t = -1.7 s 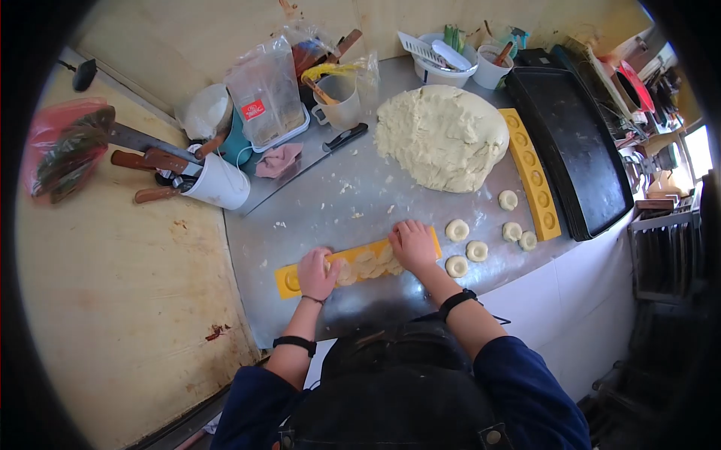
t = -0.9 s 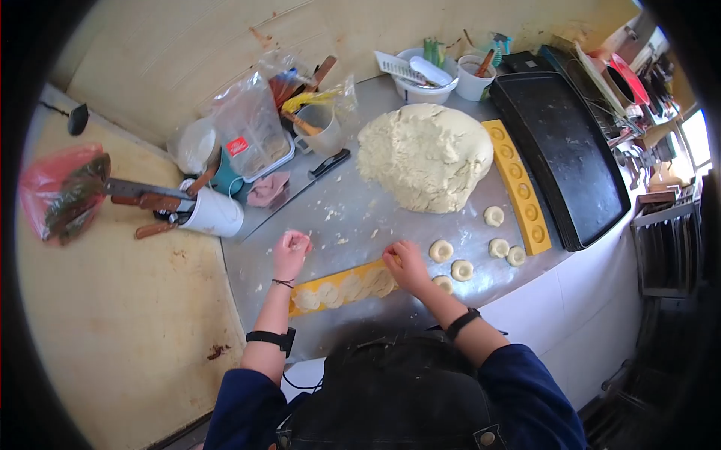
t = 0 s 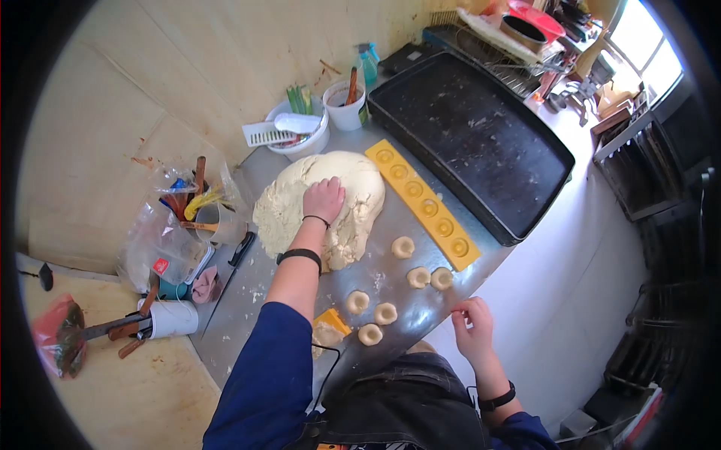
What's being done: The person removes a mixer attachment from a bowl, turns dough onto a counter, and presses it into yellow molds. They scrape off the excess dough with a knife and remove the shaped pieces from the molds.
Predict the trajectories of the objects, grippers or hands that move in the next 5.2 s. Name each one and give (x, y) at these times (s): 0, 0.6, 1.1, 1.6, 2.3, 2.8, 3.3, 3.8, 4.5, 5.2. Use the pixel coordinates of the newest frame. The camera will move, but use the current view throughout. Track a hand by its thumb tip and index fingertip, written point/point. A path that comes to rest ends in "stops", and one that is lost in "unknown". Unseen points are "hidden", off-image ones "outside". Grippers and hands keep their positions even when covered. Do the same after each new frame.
yellow mold plate with six holes: (327, 331) (327, 331) (327, 331) (327, 331) (281, 360) (283, 357) (281, 358) (248, 378) (288, 355) (295, 352)
small lump of dough: (327, 189) (290, 324) (226, 369) (209, 379) (232, 390) (231, 388) (231, 386) (231, 386) (231, 386) (248, 383)
left hand: (341, 189)/(335, 188) (277, 267)/(309, 254) (220, 329)/(233, 312) (210, 350)/(217, 349) (255, 374)/(250, 373) (245, 355)/(245, 359) (234, 345)/(240, 353) (244, 343)/(237, 335) (248, 363)/(244, 361) (254, 378)/(251, 376)
right hand: (455, 314)/(457, 313) (290, 312)/(280, 286) (233, 347)/(226, 336) (222, 361)/(208, 343) (294, 342)/(288, 328) (292, 334)/(291, 329) (290, 329)/(293, 327) (251, 331)/(240, 337) (300, 208)/(296, 183) (238, 276)/(231, 264)

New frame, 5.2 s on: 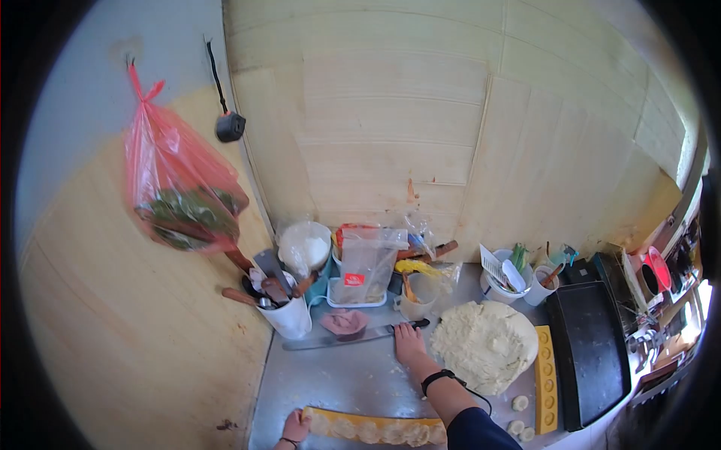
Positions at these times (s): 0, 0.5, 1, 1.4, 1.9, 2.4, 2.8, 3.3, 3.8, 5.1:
yellow mold plate with six holes: (376, 427) (372, 428) (377, 403) (413, 404) (419, 403) (417, 393) (441, 366) (491, 342) (355, 373) (370, 430)
yellow mold base with bumps: hidden hidden hidden hidden hidden (421, 404) (451, 380) (500, 355) hidden hidden
long black-handled knife: (360, 337) (372, 380) (372, 398) (348, 425) (376, 425) (455, 373) (492, 345) (503, 339) stops
small lump of dough: (318, 423) (323, 427) (333, 434) (397, 441) (418, 436) hidden hidden hidden hidden hidden
molded dough ring: hidden hidden hidden hidden hidden (387, 404) (422, 357) (349, 372) (269, 377) (309, 424)
molded dough ring: hidden hidden hidden hidden hidden (416, 400) (446, 365) (381, 376) (311, 380) hidden
molded dough ring: hidden hidden hidden hidden hidden (438, 392) (465, 366) (409, 376) (351, 381) (353, 431)
molded dough ring: hidden hidden hidden hidden hidden (461, 391) (493, 370) (448, 382) (400, 390) (375, 432)
molded dough ring: hidden hidden hidden hidden hidden hidden hidden hidden (473, 398) (429, 428)
left hand: (309, 418)/(303, 413) (296, 424)/(296, 417) (304, 415)/(307, 406) (359, 434)/(355, 417) (370, 437)/(371, 428) (368, 426)/(370, 415) (408, 369)/(402, 358) (501, 325)/(493, 310) (242, 379)/(245, 368) (356, 423)/(353, 401)
right hand: (396, 344)/(395, 329) (413, 391)/(414, 380) outside outside outside (481, 405)/(484, 412) (521, 388)/(520, 392) (520, 390)/(531, 377) (462, 400)/(462, 389) (382, 428)/(395, 404)

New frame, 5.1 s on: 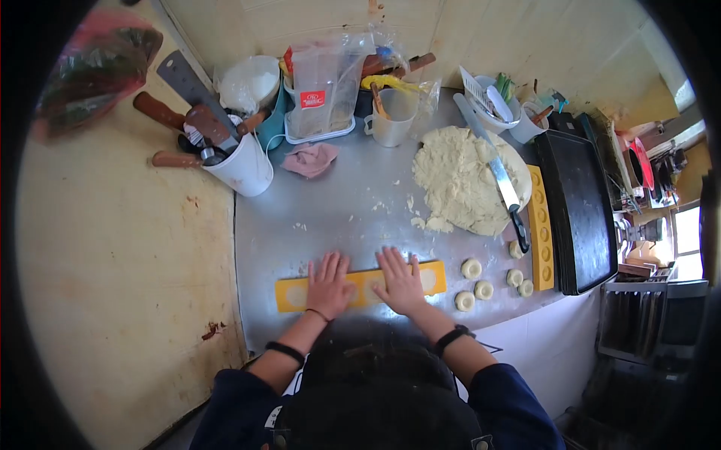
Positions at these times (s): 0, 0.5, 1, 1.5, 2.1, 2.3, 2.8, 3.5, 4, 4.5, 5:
yellow mold plate with six holes: (363, 287) (359, 285) (359, 281) (359, 230) (358, 223) stops
molded dough ring: (295, 295) (295, 295) (295, 295) (295, 295) (295, 291) (295, 290) (317, 293) hidden hidden hidden (349, 292)
molded dough ring: (427, 278) (427, 278) (427, 278) (427, 278) (423, 278) (422, 278) (401, 281) hidden hidden hidden hidden
left hand: (345, 281)/(337, 254) (324, 297)/(309, 268) (295, 312)/(291, 284) (285, 289)/(276, 251) (307, 307)/(306, 288) (306, 307)/(308, 291) (323, 306)/(326, 292) (331, 304)/(333, 285) (353, 305)/(356, 286) (359, 299)/(360, 277) (350, 302)/(352, 286)
right hand: (376, 283)/(385, 250) (345, 297)/(351, 260) (357, 313)/(353, 272) (371, 263)/(367, 225) (419, 292)/(418, 267) (418, 290)/(415, 270) (399, 297)/(391, 278) (391, 292)/(387, 270) (372, 299)/(367, 281) stops

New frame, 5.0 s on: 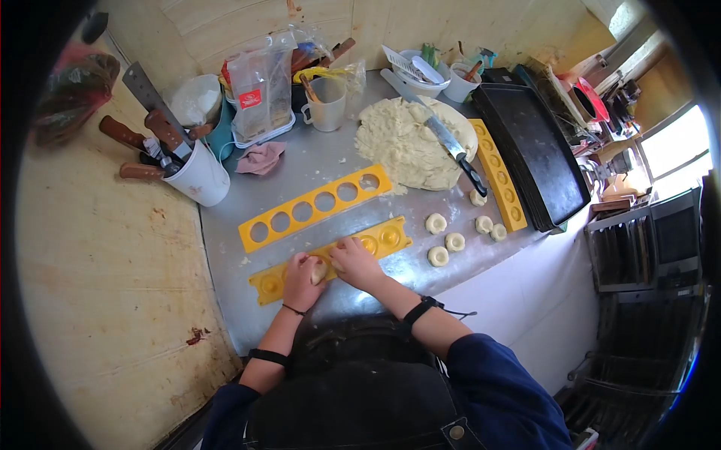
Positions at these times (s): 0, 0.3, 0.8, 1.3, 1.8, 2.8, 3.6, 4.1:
yellow mold plate with six holes: (314, 207) (314, 207) (314, 207) (314, 207) (314, 207) (314, 207) (320, 236) (328, 261)
molded dough ring: (319, 271) (280, 267) (334, 268) (440, 228) (546, 186) stops
molded dough ring: hidden (276, 271) (330, 274) (434, 231) (542, 187) hidden hidden hidden
molded dough ring: (318, 276) (274, 276) hidden hidden hidden hidden hidden hidden
molded dough ring: (339, 261) (379, 252) (424, 267) hidden hidden hidden hidden hidden
molded dough ring: hidden (375, 249) (420, 261) (519, 239) (563, 211) hidden hidden hidden
molded dough ring: hidden (370, 245) (418, 255) (523, 232) (567, 205) (561, 201) stops
left hand: (322, 280)/(319, 262) (274, 267)/(273, 250) (315, 253)/(339, 251) (429, 199)/(452, 208) (554, 174)/(550, 185) (422, 220)/(413, 205) (274, 315)/(250, 293) (294, 294)/(276, 259)
right hand: (340, 266)/(333, 253) (369, 252)/(369, 236) (431, 261)/(420, 241) (536, 227)/(517, 216) (568, 200)/(561, 200) (539, 170)/(539, 175) (367, 239)/(344, 207) (367, 260)/(347, 231)

